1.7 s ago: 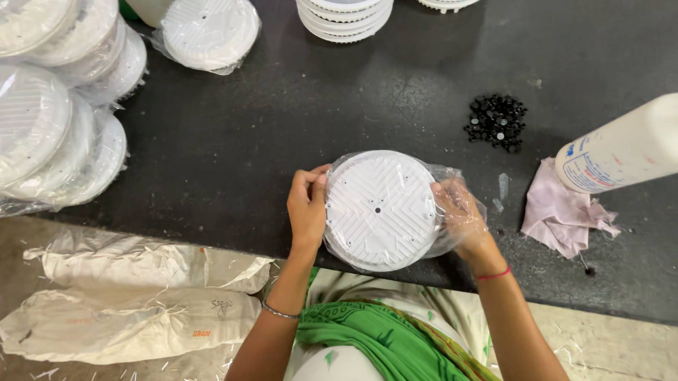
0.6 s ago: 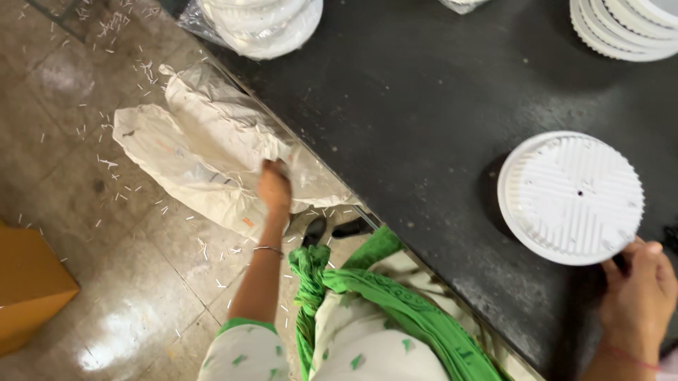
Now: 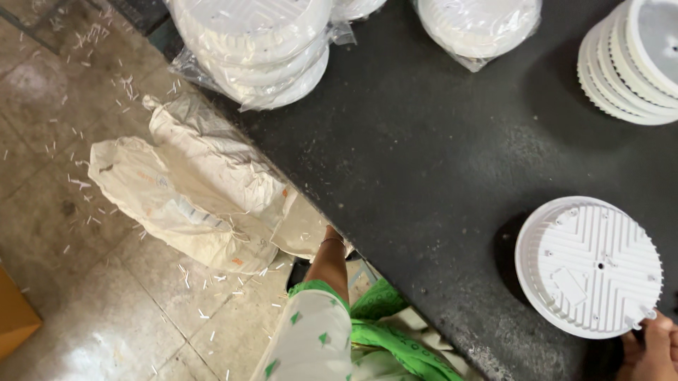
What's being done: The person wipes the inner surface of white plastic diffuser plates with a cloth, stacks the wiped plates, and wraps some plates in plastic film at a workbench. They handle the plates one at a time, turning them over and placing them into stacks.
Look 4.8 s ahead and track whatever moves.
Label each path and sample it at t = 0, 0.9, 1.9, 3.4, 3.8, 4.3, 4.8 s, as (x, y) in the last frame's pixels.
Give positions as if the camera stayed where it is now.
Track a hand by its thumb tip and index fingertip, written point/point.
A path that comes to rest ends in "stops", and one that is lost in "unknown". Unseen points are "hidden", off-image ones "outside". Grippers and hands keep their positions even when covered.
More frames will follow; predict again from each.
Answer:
white round plastic plate: (593, 267) (579, 252) (580, 259) stops
small black grommet: hidden hidden (636, 290) (575, 246) (575, 248) (570, 244) (560, 245)
left hand: (354, 187)/(358, 175) (257, 160)/(248, 148) (541, 170)/(539, 168) (542, 157)/(544, 155) stops
right hand: (662, 332)/(645, 318) (621, 300)/(606, 283) (636, 296)/(645, 286) (580, 255)/(582, 238) (579, 260)/(581, 241) (570, 249)/(602, 190) (552, 249)/(576, 192)

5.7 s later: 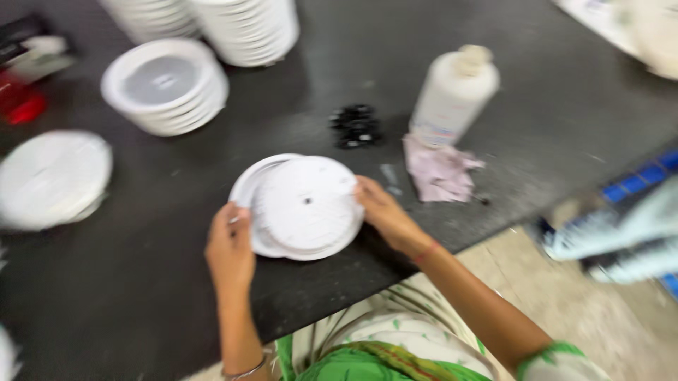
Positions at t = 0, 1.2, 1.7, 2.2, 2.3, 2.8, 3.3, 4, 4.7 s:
white round plastic plate: (307, 207) (298, 214) (331, 187) (385, 249) (393, 249) (384, 233) (384, 235) stops
white round plastic plate: (252, 193) (269, 205) stops
pink cloth: (440, 171) (440, 171) (440, 171) (430, 160) (426, 155) (473, 172) (569, 192) (442, 232) (439, 229)
left hand: (242, 213)/(233, 207) (203, 231)/(254, 191) (333, 255)/(299, 213) (332, 244)/(332, 225) (341, 240)/(345, 224) (334, 217)/(337, 206) (340, 220)/(342, 210) (353, 226)/(338, 208) (344, 228)/(338, 212)
right hand: (358, 191)/(351, 180) (380, 145)/(340, 141) (383, 188)/(379, 180) (407, 192)/(420, 168) (419, 172)/(422, 162) (492, 166)/(477, 168) (600, 163)/(581, 165) (435, 211)/(438, 199) (428, 205)/(434, 200)

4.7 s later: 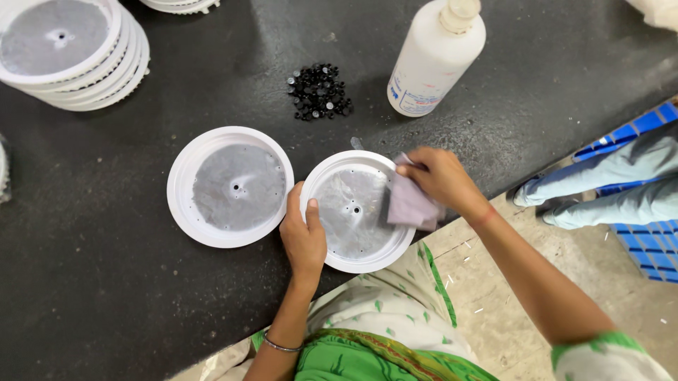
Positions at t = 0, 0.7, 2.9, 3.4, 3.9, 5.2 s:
white round plastic plate: (358, 212) (356, 208) hidden hidden (334, 204) (351, 210)
pink cloth: (411, 199) (399, 191) hidden (485, 57) (436, 16) (393, 175)
white plastic bottle: (435, 58) (435, 58) (407, 56) (460, 54) (418, 53) (418, 53)
right hand: (399, 170)/(405, 164) (393, 159)/(396, 161) (395, 10)/outside (513, 29)/(506, 29) (447, 12)/(435, 5) (399, 174)/(390, 169)

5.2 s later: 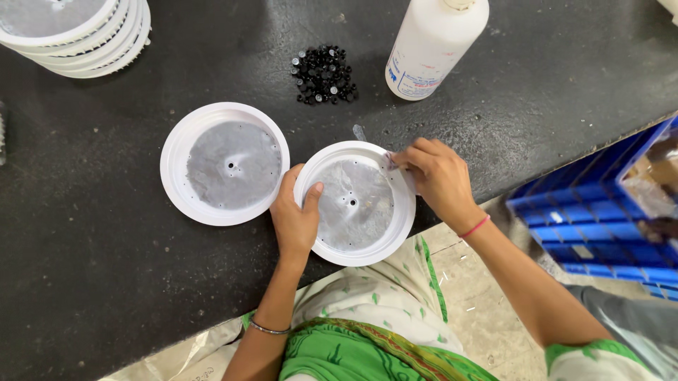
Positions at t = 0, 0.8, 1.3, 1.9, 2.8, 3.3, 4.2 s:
white round plastic plate: (355, 202) (356, 204) (356, 201) (356, 202) (358, 203) (358, 202) (337, 192)
pink cloth: (400, 169) (416, 185) (431, 220) (423, 193) (418, 181) (399, 160) (446, 218)
left hand: (320, 184)/(306, 169) (321, 185)/(306, 169) (321, 180)/(307, 163) (324, 182)/(309, 166) (323, 184)/(312, 167) (321, 181)/(311, 166) (310, 176)/(290, 146)
right hand: (406, 169)/(398, 163) (419, 183)/(405, 172) (437, 211)/(425, 202) (408, 172)/(415, 168) (414, 168)/(413, 166) (407, 158)/(403, 157) (447, 187)/(440, 185)

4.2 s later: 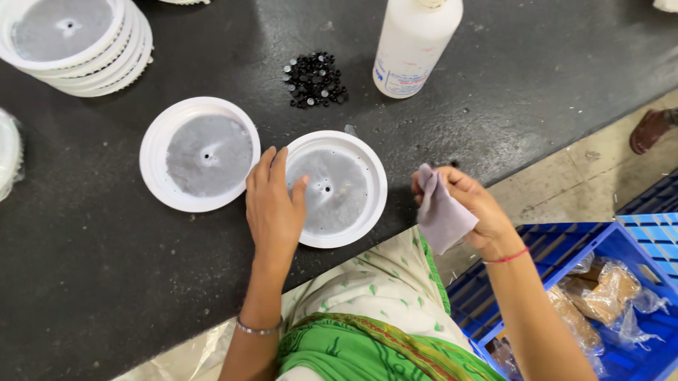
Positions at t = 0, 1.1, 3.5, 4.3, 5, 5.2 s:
pink cloth: (442, 213) (399, 192) (428, 163) (397, 175) (404, 188) (395, 171)
left hand: (306, 178)/(286, 150) (372, 174)/(365, 169) unknown
right hand: (441, 182)/(434, 181) (409, 184)/(409, 178) (420, 160)/(423, 150) (402, 187)/(382, 163) (418, 186)/(389, 166) (412, 180)/(383, 159)

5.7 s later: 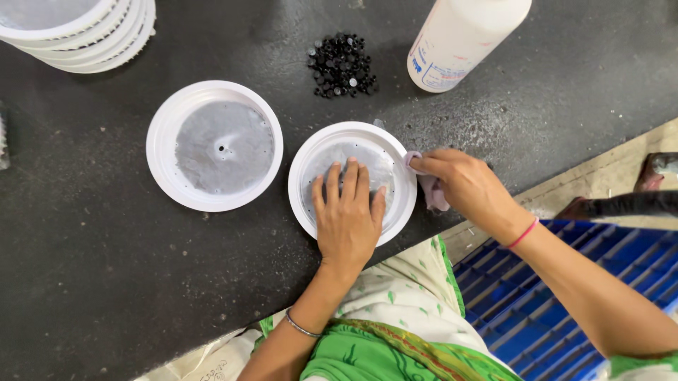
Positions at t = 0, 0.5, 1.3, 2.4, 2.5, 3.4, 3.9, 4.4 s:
pink cloth: (428, 182) (426, 177) (423, 179) (407, 158) (399, 147) (329, 202) (437, 177) (420, 182)
left hand: (382, 191)/(362, 168) (382, 191)/(362, 169) (379, 185)/(361, 163) (392, 209)/(371, 179) (394, 212)/(374, 182) (390, 277)/(387, 270) (241, 222)/(250, 217) (386, 187)/(358, 160)
right hand: (437, 179)/(409, 158) (430, 179)/(405, 155) (427, 180)/(404, 155) (418, 150)/(406, 132) (405, 142)/(392, 122) (359, 230)/(330, 224) (458, 195)/(422, 188) (435, 197)/(411, 172)

